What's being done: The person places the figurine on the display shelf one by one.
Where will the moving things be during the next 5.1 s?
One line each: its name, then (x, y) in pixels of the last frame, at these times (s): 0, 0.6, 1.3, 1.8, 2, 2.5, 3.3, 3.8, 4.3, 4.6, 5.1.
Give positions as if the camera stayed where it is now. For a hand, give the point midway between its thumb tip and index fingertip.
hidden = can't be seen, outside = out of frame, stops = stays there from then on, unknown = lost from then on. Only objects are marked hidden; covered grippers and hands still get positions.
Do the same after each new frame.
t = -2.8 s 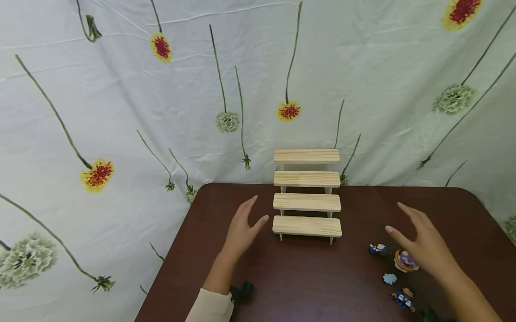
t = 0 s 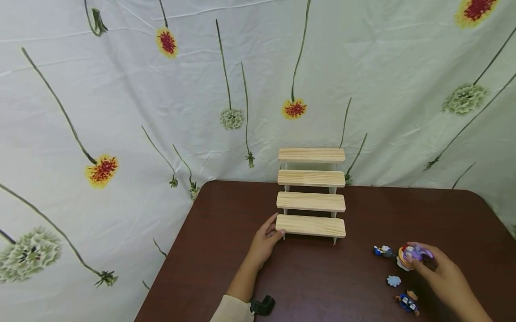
purple and orange figurine: (411, 256) (405, 249) (391, 242) (382, 238) (376, 237) (364, 234) (347, 229) (339, 227) (330, 224) (327, 224) (319, 222)
right hand: (395, 249) (389, 243) (380, 237) (371, 232) (365, 230) (352, 228) (336, 225) (327, 223) (318, 221) (313, 219) (305, 219)

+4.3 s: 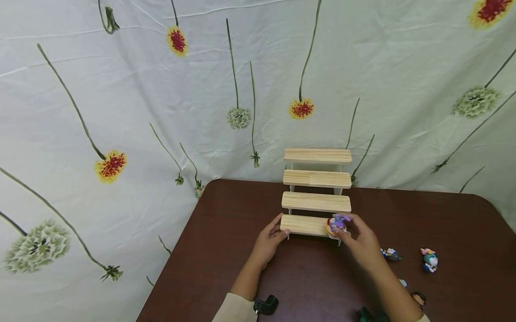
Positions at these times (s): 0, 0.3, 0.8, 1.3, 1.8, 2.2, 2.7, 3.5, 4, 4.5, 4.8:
purple and orange figurine: (336, 225) (332, 225) (325, 223) (317, 220) (309, 218) (305, 217) stops
right hand: (324, 221) (319, 220) (311, 219) (303, 217) (296, 215) (292, 214) (292, 214) (301, 213) (313, 215) (326, 220) (335, 224)

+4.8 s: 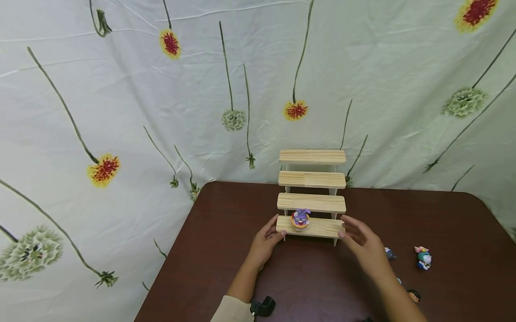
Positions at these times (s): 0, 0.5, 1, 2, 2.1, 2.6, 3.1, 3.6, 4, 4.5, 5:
dark-haired figurine in blue jacket: (414, 297) (414, 297) (414, 297) (414, 297) (414, 297) (414, 297) (414, 297) (410, 301) (411, 296) (409, 290) (403, 280)
right hand: (330, 224) (346, 230) (361, 236) (385, 263) (386, 265) (390, 274) (393, 282) (390, 282) (389, 281) (390, 277) (383, 270)

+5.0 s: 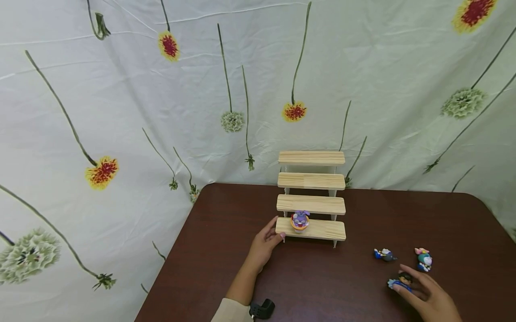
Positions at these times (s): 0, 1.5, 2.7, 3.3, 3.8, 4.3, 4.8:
dark-haired figurine in blue jacket: (402, 283) (385, 262) (363, 248) (352, 242) (342, 238) (332, 234) (328, 230)
right hand: (383, 272) (368, 254) (349, 244) (338, 238) (329, 233) (319, 231) (315, 227)

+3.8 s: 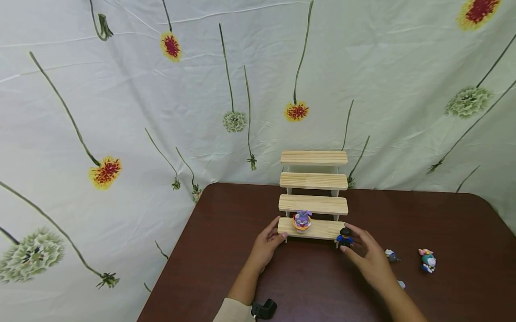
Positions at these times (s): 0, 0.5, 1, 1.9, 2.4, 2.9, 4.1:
dark-haired figurine in blue jacket: (344, 238) (334, 234) (331, 231) (328, 227) stops
right hand: (331, 234) (322, 231) (318, 227) (316, 224) (316, 224) (320, 222) (342, 228)

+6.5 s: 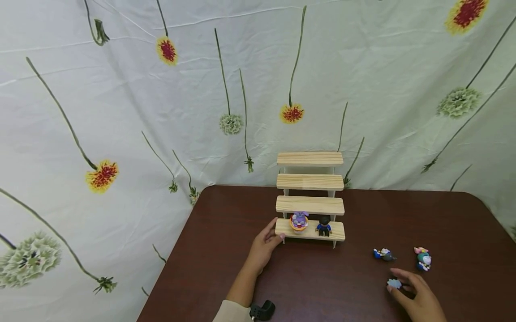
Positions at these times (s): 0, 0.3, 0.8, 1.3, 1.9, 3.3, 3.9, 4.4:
small light blue figurine: (394, 284) (395, 285) (396, 283) (392, 272) (385, 262) (365, 239) (354, 227) (345, 218)
right hand: (376, 275) (377, 277) (379, 276) (378, 264) (373, 257) (351, 238) (341, 225) (333, 217)

